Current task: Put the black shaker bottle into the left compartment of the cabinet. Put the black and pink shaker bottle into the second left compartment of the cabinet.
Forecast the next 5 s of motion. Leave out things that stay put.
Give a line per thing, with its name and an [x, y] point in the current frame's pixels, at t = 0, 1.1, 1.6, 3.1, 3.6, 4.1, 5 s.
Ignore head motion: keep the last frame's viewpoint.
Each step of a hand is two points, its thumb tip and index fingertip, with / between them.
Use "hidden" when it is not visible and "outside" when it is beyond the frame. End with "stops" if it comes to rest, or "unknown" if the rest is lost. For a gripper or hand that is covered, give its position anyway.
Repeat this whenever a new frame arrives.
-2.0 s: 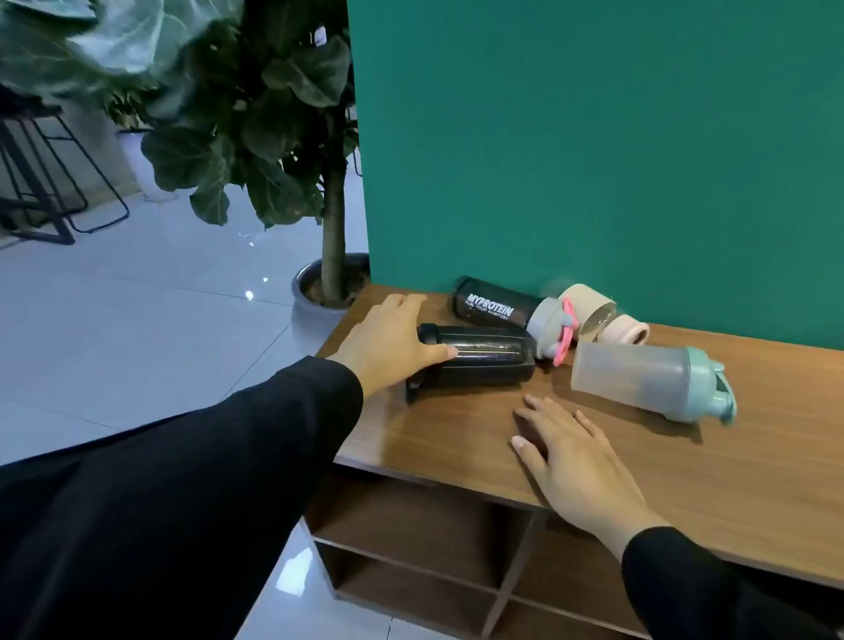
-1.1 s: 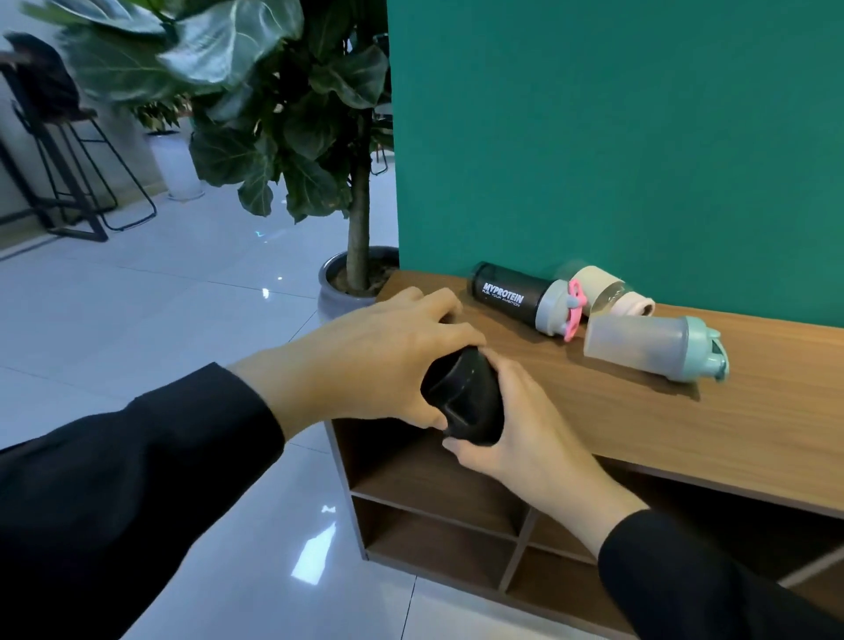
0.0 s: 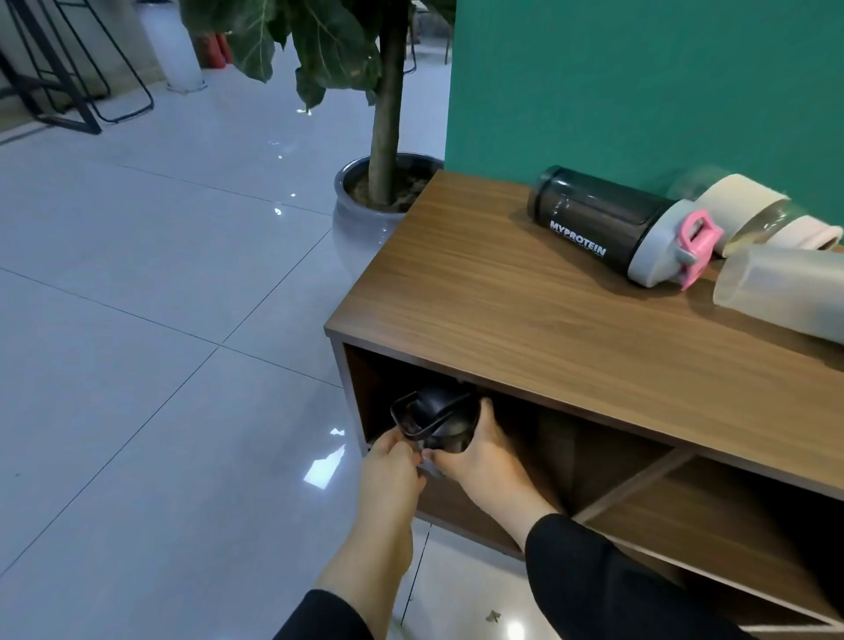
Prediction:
black and pink shaker bottle: [622, 230] [622, 230] [627, 218] [606, 549] [547, 449] [541, 446] [551, 449]
translucent shaker bottle with blue lid: [798, 293] [798, 293] [798, 293] [798, 293] [798, 293] [798, 293] outside
left hand: [412, 453]/[413, 426] [421, 459]/[440, 460] [430, 450]/[450, 453] [526, 496]/[528, 533] [490, 481]/[490, 485] [490, 477]/[495, 472] [536, 494]/[537, 494]
right hand: [418, 451]/[470, 394] [583, 427]/[596, 454] [628, 272]/[685, 207] [574, 599]/[680, 534] [514, 474]/[577, 416] [506, 481]/[583, 437] outside

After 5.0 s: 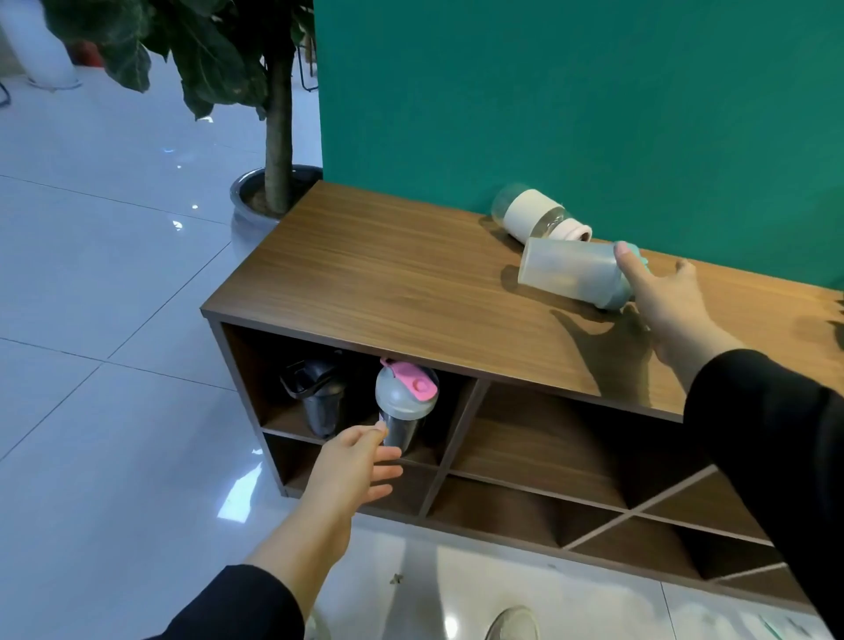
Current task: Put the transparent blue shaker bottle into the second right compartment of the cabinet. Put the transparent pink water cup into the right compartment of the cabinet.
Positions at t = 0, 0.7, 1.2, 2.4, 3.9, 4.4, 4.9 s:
translucent shaker bottle with blue lid: [584, 273] [597, 273] [494, 458] [506, 427] [513, 427] stops
clear water cup with pink lid: [539, 218] [539, 218] [539, 218] [539, 218] [542, 220] [551, 228] [562, 491]
left hand: [383, 427]/[389, 431] [393, 430]/[396, 434] [413, 418]/[467, 436] [409, 430]/[417, 437] [394, 395]/[412, 412] [396, 397]/[415, 409] [483, 447]/[517, 467]
right hand: [615, 243]/[674, 263] [627, 264]/[657, 273] [528, 503]/[575, 401] [495, 444]/[521, 398] [536, 236]/[599, 222] [561, 232]/[597, 219] [570, 541]/[622, 437]

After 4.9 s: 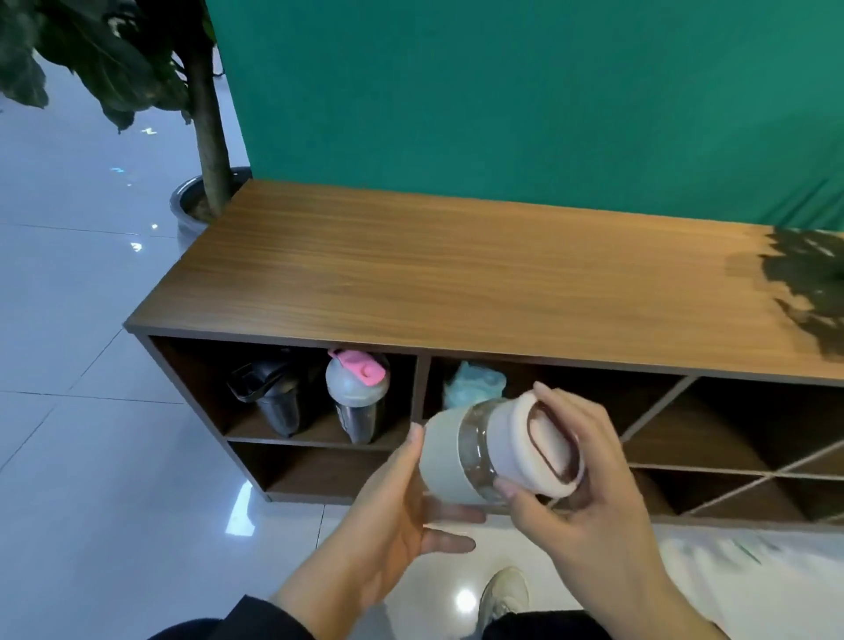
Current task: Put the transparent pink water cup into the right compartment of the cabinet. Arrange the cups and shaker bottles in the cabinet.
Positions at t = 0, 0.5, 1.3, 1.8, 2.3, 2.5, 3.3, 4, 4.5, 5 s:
clear water cup with pink lid: [491, 451] [583, 434] [563, 405] [561, 406] [554, 409] [553, 410] [561, 413] stops
left hand: [420, 421]/[463, 436] [514, 461]/[505, 465] [515, 437]/[516, 437] [550, 441]/[533, 406] [555, 430]/[534, 388] [557, 435]/[540, 392] [476, 439]/[458, 400] [466, 430]/[458, 391] [384, 479]/[390, 463] [358, 438]/[344, 391]
right hand: [492, 497]/[531, 390] [561, 432]/[613, 401] [550, 394]/[587, 376] [580, 398]/[597, 390] [596, 406]/[586, 405] [600, 409]/[583, 409] [505, 390]/[487, 395] [498, 415]/[496, 394] [430, 490]/[423, 502] [368, 431]/[389, 392]

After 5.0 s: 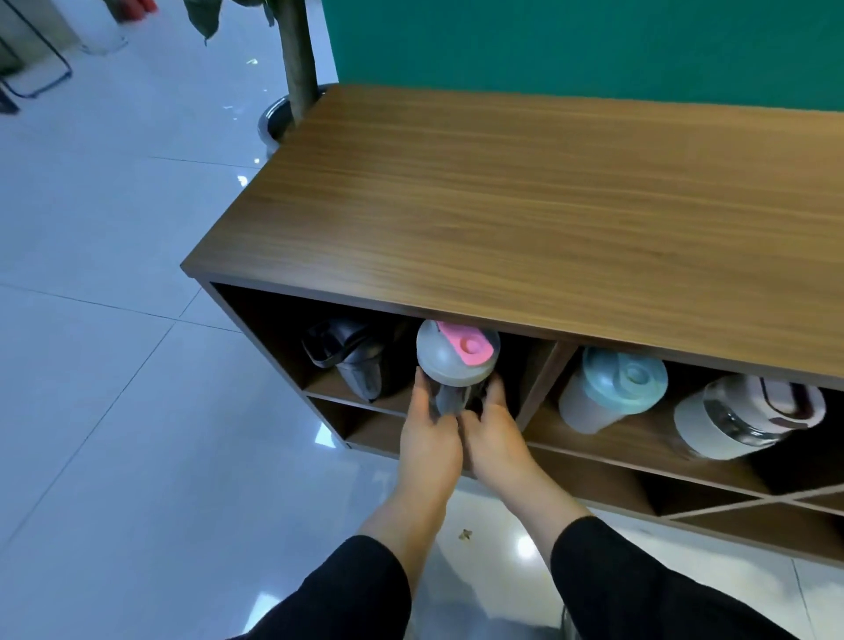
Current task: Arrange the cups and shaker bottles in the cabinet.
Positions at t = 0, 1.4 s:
left hand: [449, 425]/[433, 363] [333, 384]/[352, 342]
right hand: [461, 415]/[488, 367] [368, 397]/[390, 354]

